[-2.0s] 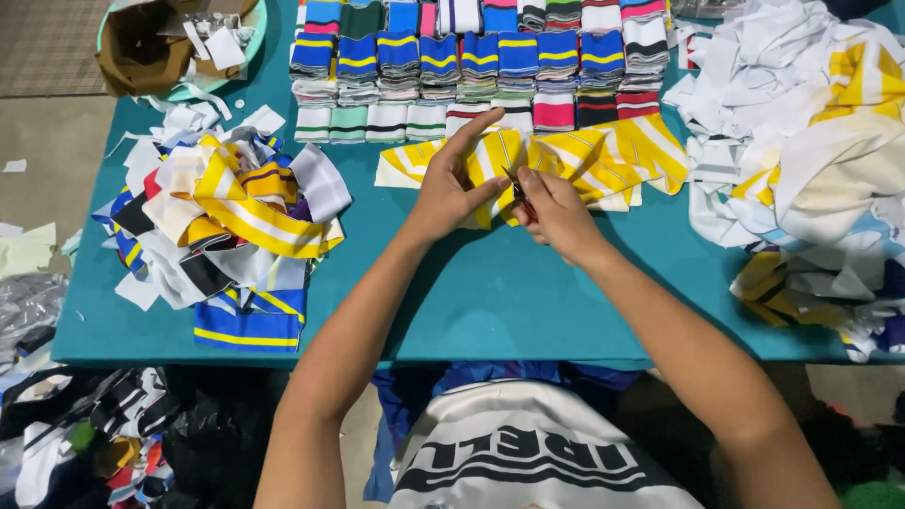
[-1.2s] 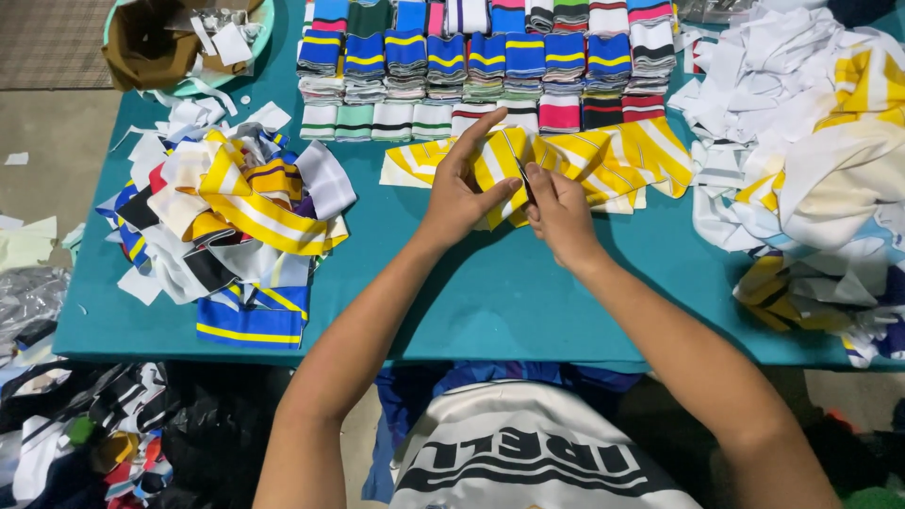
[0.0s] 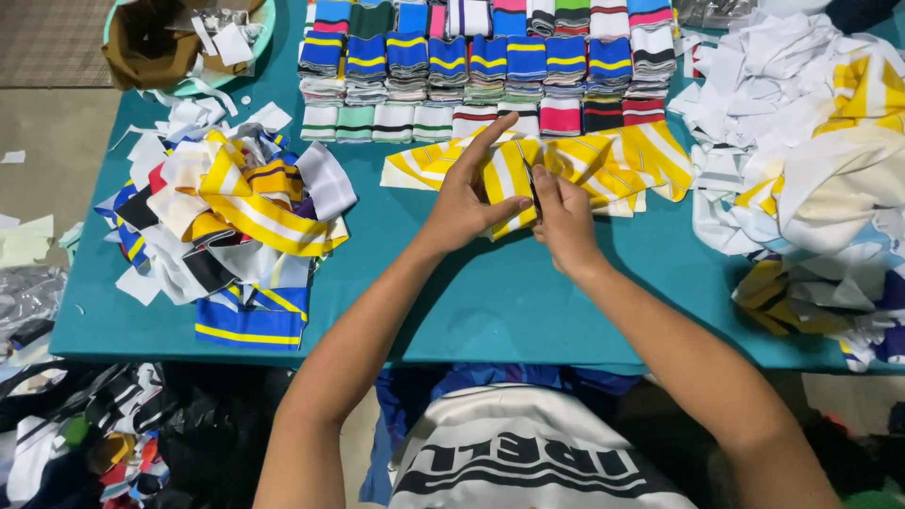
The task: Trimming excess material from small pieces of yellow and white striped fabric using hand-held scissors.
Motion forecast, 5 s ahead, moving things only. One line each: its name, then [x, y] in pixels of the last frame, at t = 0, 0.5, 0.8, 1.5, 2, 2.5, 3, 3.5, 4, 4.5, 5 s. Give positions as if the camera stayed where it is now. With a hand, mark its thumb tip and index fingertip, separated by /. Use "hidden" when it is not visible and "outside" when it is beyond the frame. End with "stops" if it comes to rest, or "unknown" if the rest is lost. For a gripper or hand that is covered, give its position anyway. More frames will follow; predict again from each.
yellow and white striped fabric: [560, 163] [564, 161] [566, 162] [563, 160] [564, 162] [541, 171] [530, 162] [517, 175] [540, 177] [549, 161] [551, 159]
small thread snip scissors: [534, 189] [540, 192] [540, 192] [539, 189] [537, 186] [609, 143] [647, 147] [623, 165] [635, 120] [514, 187] [529, 187]
left hand: [533, 207]/[516, 116] [534, 213]/[515, 114] [536, 219]/[522, 121] [531, 225]/[528, 123] [526, 226]/[533, 123] [457, 126]/[469, 98] [435, 139]/[432, 100] [459, 175]/[452, 128] [500, 172]/[500, 121] [495, 170]/[452, 89] [516, 184]/[466, 92]
right hand: [537, 162]/[540, 207] [542, 158]/[546, 207] [542, 157]/[542, 203] [541, 160]/[538, 203] [540, 163]/[533, 205] [583, 161]/[607, 132] [608, 148]/[616, 134] [623, 179]/[606, 154] [596, 121]/[591, 114] [529, 176]/[512, 209] [534, 166]/[529, 199]

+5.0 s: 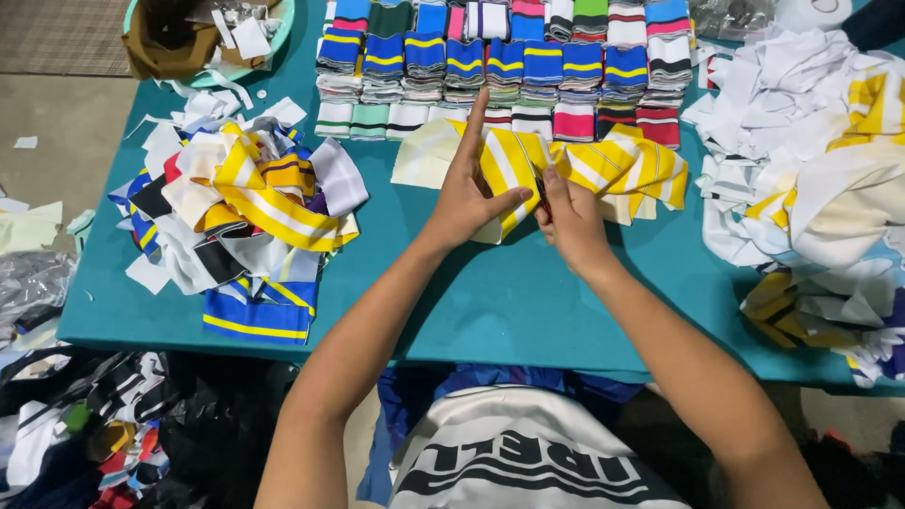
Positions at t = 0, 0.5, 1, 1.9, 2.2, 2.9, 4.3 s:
yellow and white striped fabric: [566, 164] [569, 165] [572, 164] [571, 165] [570, 165] [572, 164] [573, 211]
small thread snip scissors: [542, 191] [540, 190] [544, 190] [547, 195] [545, 193] [545, 190] [693, 181]
left hand: [529, 188]/[484, 94] [531, 186]/[480, 95] [536, 197]/[498, 101] [539, 206]/[512, 105] [536, 209]/[515, 109] [537, 229]/[523, 109] [462, 200]/[480, 159]
right hand: [547, 170]/[541, 204] [540, 175]/[536, 201] [544, 173]/[529, 186] [549, 170]/[545, 199] [545, 171]/[544, 200] [550, 166]/[541, 206] [665, 186]/[660, 177]

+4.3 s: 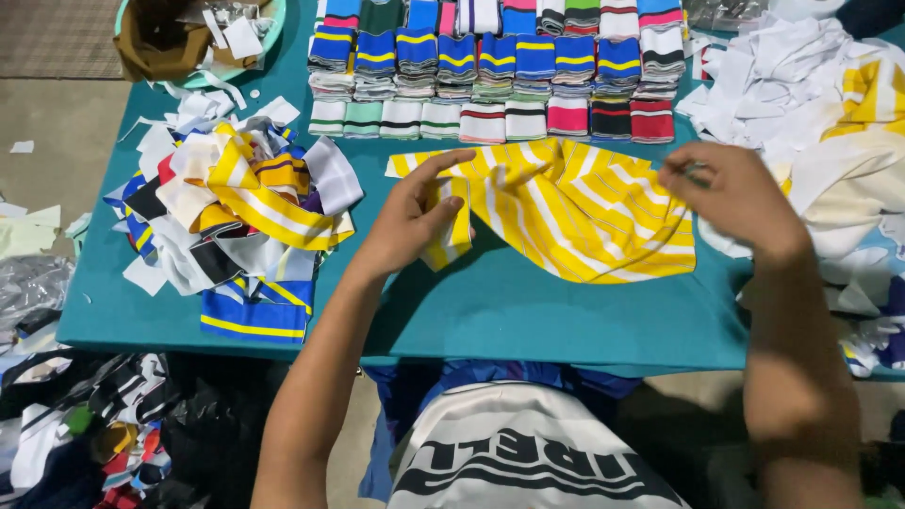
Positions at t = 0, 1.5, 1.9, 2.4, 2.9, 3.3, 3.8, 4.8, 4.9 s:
yellow and white striped fabric: [568, 206] [581, 173] [581, 173] [586, 173] [589, 171] stops
small thread snip scissors: [689, 174] [535, 183] [536, 191] [542, 184] [543, 181] stops
left hand: [457, 197]/[474, 156] [522, 165]/[493, 82] [526, 171]/[493, 85] [533, 174]/[493, 85] [538, 180]/[497, 89] [539, 186]/[504, 93] [540, 189]/[504, 91] [543, 198]/[519, 100] [540, 199]/[521, 99]
right hand: [660, 179]/[655, 171] [542, 163]/[545, 200] [539, 166]/[537, 220] [548, 162]/[546, 198] [544, 163]/[535, 188] [547, 163]/[540, 192] [550, 162]/[544, 193] stops

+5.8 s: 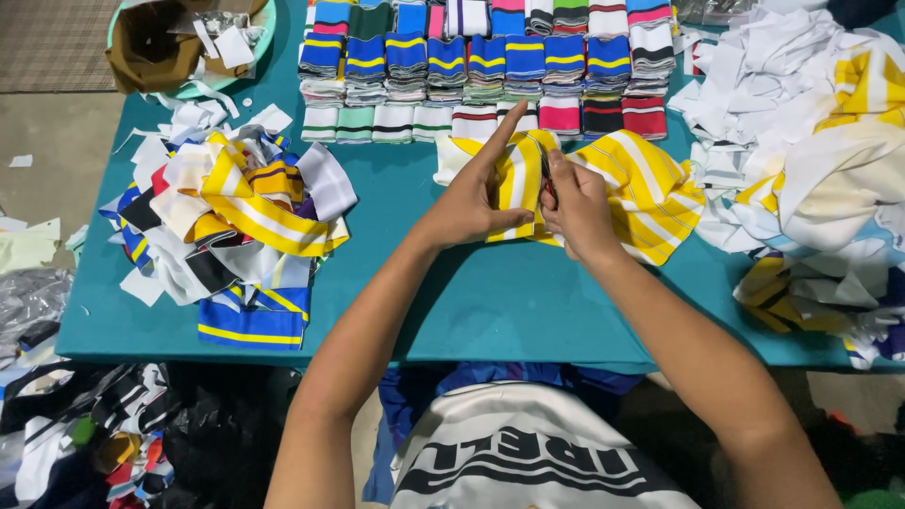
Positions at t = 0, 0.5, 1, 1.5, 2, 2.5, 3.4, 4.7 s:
yellow and white striped fabric: [594, 167] [594, 165] [550, 194] [536, 204] [560, 207] [560, 182] [579, 181] [586, 178]
small thread snip scissors: [546, 174] [541, 168] [621, 170] [615, 186] [702, 145] [625, 107] [525, 200] [528, 185]
left hand: [539, 228]/[527, 98] [532, 213]/[515, 94] [451, 133]/[433, 80] [465, 205]/[477, 173] [468, 189]/[477, 155] [506, 156]/[498, 81] [505, 172]/[481, 90] [519, 179]/[483, 91]
right hand: [551, 148]/[544, 195] [550, 152]/[534, 190] [608, 177]/[614, 167] [605, 201]/[602, 173] [663, 147]/[671, 115] [607, 112]/[589, 110] [525, 168]/[510, 219] [531, 166]/[536, 204]

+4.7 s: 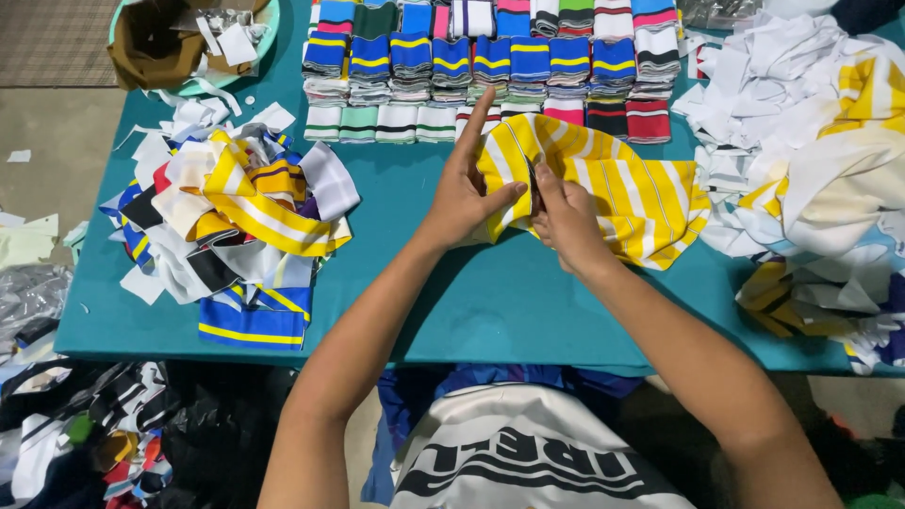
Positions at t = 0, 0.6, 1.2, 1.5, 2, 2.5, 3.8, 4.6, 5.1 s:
yellow and white striped fabric: [594, 181] [594, 182] [599, 185] [598, 185] [561, 185] [567, 163] [593, 170] stops
small thread snip scissors: [534, 187] [536, 189] [541, 189] [540, 186] [594, 146] [652, 128] [532, 186] stops
left hand: [527, 181]/[492, 93] [528, 190]/[500, 98] [533, 207]/[511, 100] [532, 199]/[519, 109] [467, 142]/[474, 99] [494, 156]/[506, 140] [522, 184]/[510, 111] stops
right hand: [537, 168]/[542, 207] [539, 167]/[547, 203] [545, 160]/[544, 211] [545, 160]/[540, 209] [570, 158]/[591, 141] [629, 117]/[634, 111] [536, 176]/[519, 175] stops

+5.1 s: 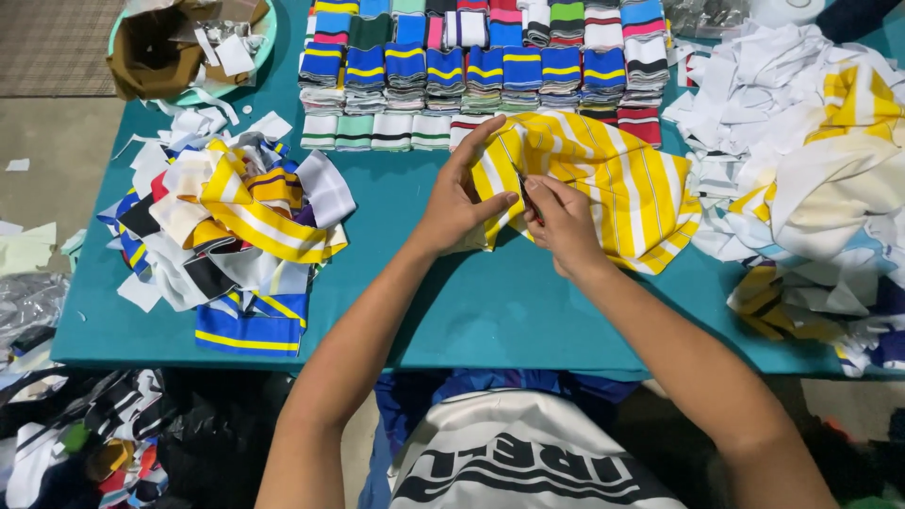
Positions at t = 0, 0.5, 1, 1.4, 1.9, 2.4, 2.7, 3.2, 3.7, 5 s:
left hand: [520, 197]/[502, 116] [523, 201]/[507, 119] [526, 205]/[510, 122] [528, 215]/[519, 128] [520, 192]/[515, 130] [511, 182]/[504, 122] [509, 183]/[500, 118] [516, 187]/[503, 117] [518, 193]/[503, 118] [527, 207]/[513, 123]
right hand: [530, 184]/[514, 189] [527, 175]/[521, 211] [534, 175]/[524, 205] [535, 174]/[529, 210] [534, 171]/[530, 210] [528, 172]/[527, 214] [532, 174]/[530, 212] [530, 170]/[529, 213] [533, 172]/[528, 213] [536, 176]/[525, 192]

